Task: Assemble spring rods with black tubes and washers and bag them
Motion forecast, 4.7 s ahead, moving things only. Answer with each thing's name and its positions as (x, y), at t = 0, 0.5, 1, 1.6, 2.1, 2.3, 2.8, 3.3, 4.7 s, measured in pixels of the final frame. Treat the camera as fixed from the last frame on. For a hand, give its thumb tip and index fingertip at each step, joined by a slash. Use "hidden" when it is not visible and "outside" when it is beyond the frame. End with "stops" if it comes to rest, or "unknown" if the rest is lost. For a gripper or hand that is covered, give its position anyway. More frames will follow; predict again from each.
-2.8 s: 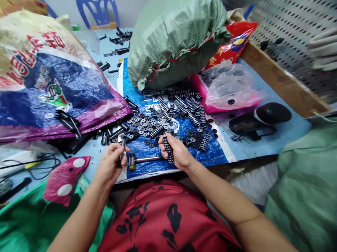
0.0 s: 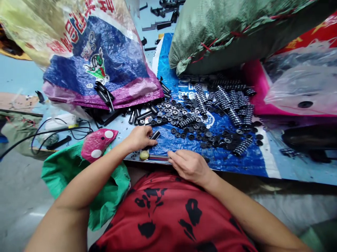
small hammer with yellow tip: (175, 159) (181, 151) (193, 150) (193, 150) (193, 150) (193, 150) (193, 150) (188, 147) (204, 151)
black-and-silver spring rod: (153, 137) (111, 183) hidden hidden hidden hidden hidden hidden hidden
black-and-silver spring rod: (234, 118) (234, 118) (240, 114) (205, 138) (186, 140) (179, 142) (176, 151) (150, 133) (113, 184)
black plastic tube: hidden hidden (156, 117) (169, 139) (176, 140) (172, 140) (174, 146) (148, 130) (111, 186)
left hand: (155, 143)/(148, 140) (150, 133)/(149, 134) (161, 118)/(153, 119) (179, 133)/(172, 131) (190, 146)/(184, 142) (186, 144)/(178, 144) (180, 142)/(178, 140) (152, 128)/(147, 126) (120, 183)/(123, 170)
right hand: (171, 160)/(168, 154) (183, 148)/(183, 142) (240, 118)/(242, 113) (218, 120)/(198, 126) (193, 139)/(187, 124) (178, 163)/(192, 132) (170, 162)/(185, 138) (181, 148)/(181, 147) (188, 151)/(189, 147)

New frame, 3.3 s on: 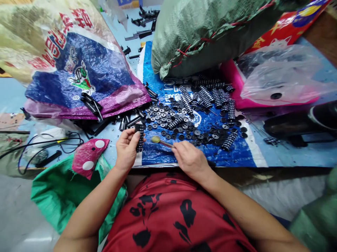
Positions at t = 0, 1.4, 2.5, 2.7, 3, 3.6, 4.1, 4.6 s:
small hammer with yellow tip: (178, 148) (191, 150) (206, 145) stops
black-and-silver spring rod: (140, 139) (107, 196) hidden hidden hidden hidden hidden hidden
black plastic tube: (137, 136) (105, 198) hidden hidden hidden hidden hidden hidden
black-and-silver spring rod: (231, 111) (231, 111) (231, 109) (214, 121) (190, 138) (172, 146) (169, 149) (166, 150)
black plastic tube: hidden hidden (130, 124) (137, 130) (156, 137) (165, 143) (167, 144) (163, 148)
left hand: (140, 134)/(137, 132) (113, 193)/(117, 179) (134, 117)/(129, 117) (142, 121)/(135, 120) (163, 132)/(160, 134) (175, 146)/(169, 148) (171, 142)/(168, 138) (167, 141)/(165, 141)
right hand: (172, 149)/(172, 148) (180, 152)/(180, 148) (228, 110)/(232, 104) (226, 112)/(221, 112) (196, 120)/(179, 127) (170, 163)/(179, 134) (166, 164)/(173, 137) (166, 170)/(176, 137)

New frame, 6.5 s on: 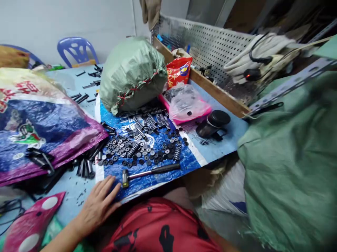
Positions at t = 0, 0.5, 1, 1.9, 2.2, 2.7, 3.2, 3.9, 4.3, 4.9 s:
bunch of spring rods: (152, 121) (152, 121) (152, 121) (148, 124) (147, 133) (147, 132) (151, 129) stops
black-and-silver spring rod: (177, 150) (177, 150) (177, 150) (177, 150) (177, 150) (177, 150) (177, 150) (183, 148) (185, 149) (204, 153)
black-and-silver spring rod: (134, 150) (134, 150) (134, 150) (134, 150) (134, 150) (134, 150) (134, 150) (133, 153) (137, 148) (193, 147)

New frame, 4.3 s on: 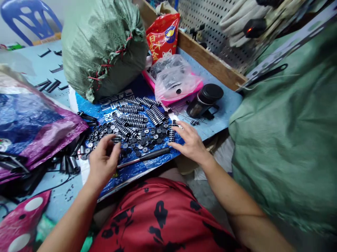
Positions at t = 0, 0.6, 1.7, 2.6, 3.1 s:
black-and-silver spring rod: (172, 134) (191, 135) (167, 134) stops
black-and-silver spring rod: (116, 139) (180, 130) hidden hidden hidden
left hand: (122, 145)/(117, 137) (184, 133)/(182, 130) (93, 182)/(96, 180) (95, 183)/(97, 180) (96, 184)/(98, 181)
right hand: (170, 142)/(173, 128) (186, 145)/(193, 127) (140, 127)/(139, 127) (138, 132)/(141, 134) (141, 121)/(142, 125)

